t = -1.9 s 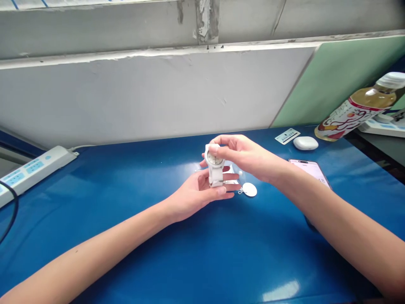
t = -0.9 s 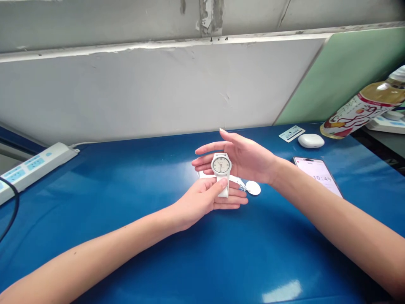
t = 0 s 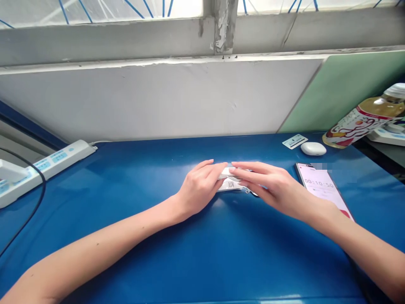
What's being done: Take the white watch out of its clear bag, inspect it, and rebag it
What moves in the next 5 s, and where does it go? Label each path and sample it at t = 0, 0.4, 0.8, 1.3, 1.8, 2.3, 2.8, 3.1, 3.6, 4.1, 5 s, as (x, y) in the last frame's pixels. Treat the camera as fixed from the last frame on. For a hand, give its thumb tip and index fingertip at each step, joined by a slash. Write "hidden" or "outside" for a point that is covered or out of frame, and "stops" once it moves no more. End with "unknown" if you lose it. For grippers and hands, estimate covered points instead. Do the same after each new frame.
white wristwatch: (228, 173) (243, 172) (251, 173) (243, 174) (238, 175) (238, 176) (240, 173) hidden hidden hidden hidden
clear plastic bag with label and round tag: (228, 184) (229, 179) stops
left hand: (223, 177)/(230, 170) (226, 189)/(229, 173) (225, 185)/(229, 169) (226, 188)/(230, 172) (226, 188)/(228, 169) (226, 188)/(228, 171) (227, 188)/(229, 170) (231, 203)/(229, 170) (228, 198)/(231, 171) stops
right hand: (247, 181)/(227, 174) (266, 177)/(249, 172) (268, 178)/(254, 174) (254, 181)/(243, 176) (260, 186)/(242, 177) (259, 188)/(241, 178) (255, 189)/(237, 178) (252, 184)/(248, 170) (245, 191)/(237, 174) (245, 191)/(235, 174) (239, 191)/(232, 174)

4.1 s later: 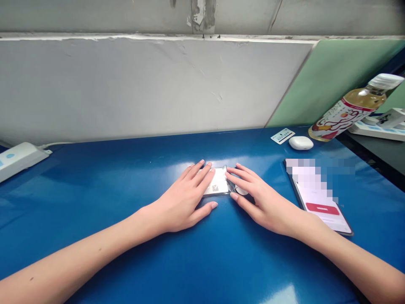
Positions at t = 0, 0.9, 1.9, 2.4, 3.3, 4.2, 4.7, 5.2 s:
white wristwatch: hidden hidden (228, 175) (228, 181) (221, 183) stops
clear plastic bag with label and round tag: (216, 182) (215, 183) (223, 177) (227, 187) (220, 188) stops
left hand: (215, 205)/(218, 173) (215, 205)/(218, 175) (207, 193)/(216, 172) (217, 217)/(213, 160) (207, 187)/(205, 164) (213, 212)/(215, 168) stops
right hand: (234, 196)/(222, 176) (227, 196)/(219, 177) (247, 177)/(237, 174) (240, 171)/(235, 173) (227, 206)/(224, 167) (236, 213)/(225, 163) (236, 214)/(228, 161) (238, 218)/(228, 163)

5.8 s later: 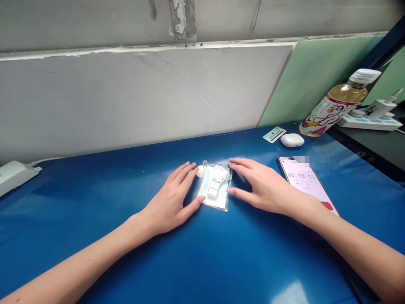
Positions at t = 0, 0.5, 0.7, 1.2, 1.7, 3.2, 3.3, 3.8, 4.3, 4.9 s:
white wristwatch: (216, 179) (218, 188) (219, 185) (219, 184) (216, 182) hidden hidden hidden hidden hidden
left hand: (201, 197)/(200, 169) (206, 206)/(205, 173) (206, 205)/(201, 172) (206, 204)/(201, 172) (200, 196)/(201, 177) (205, 204)/(199, 176) (205, 203)/(200, 174) (204, 205)/(202, 177) (202, 207)/(203, 181) (200, 207)/(201, 183)
right hand: (230, 190)/(228, 167) (233, 200)/(222, 168) (234, 200)/(223, 168) (235, 200)/(225, 167) (234, 193)/(220, 181) (232, 203)/(226, 167) (232, 203)/(227, 167) (228, 190)/(220, 178) (238, 187)/(220, 180) (237, 183)/(226, 182)

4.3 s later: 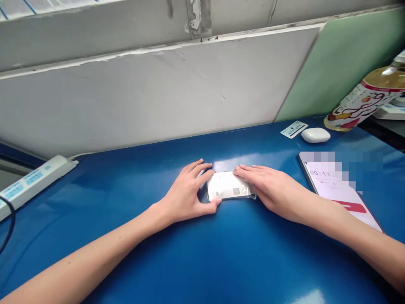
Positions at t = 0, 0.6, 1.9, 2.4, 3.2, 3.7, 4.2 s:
white wristwatch: hidden hidden (247, 180) (250, 180) (281, 157) (229, 141) (217, 155)
left hand: (215, 200)/(216, 175) (213, 200)/(214, 177) (214, 197)/(214, 175) (217, 197)/(216, 174) (223, 191)/(206, 144) (228, 183)/(243, 200) (225, 179)/(242, 195)
right hand: (252, 183)/(233, 175) (251, 178)/(240, 177) (250, 188)/(241, 176) (249, 187)/(246, 180) (271, 161)/(278, 157) (224, 116)/(206, 153) (221, 140)/(198, 143)

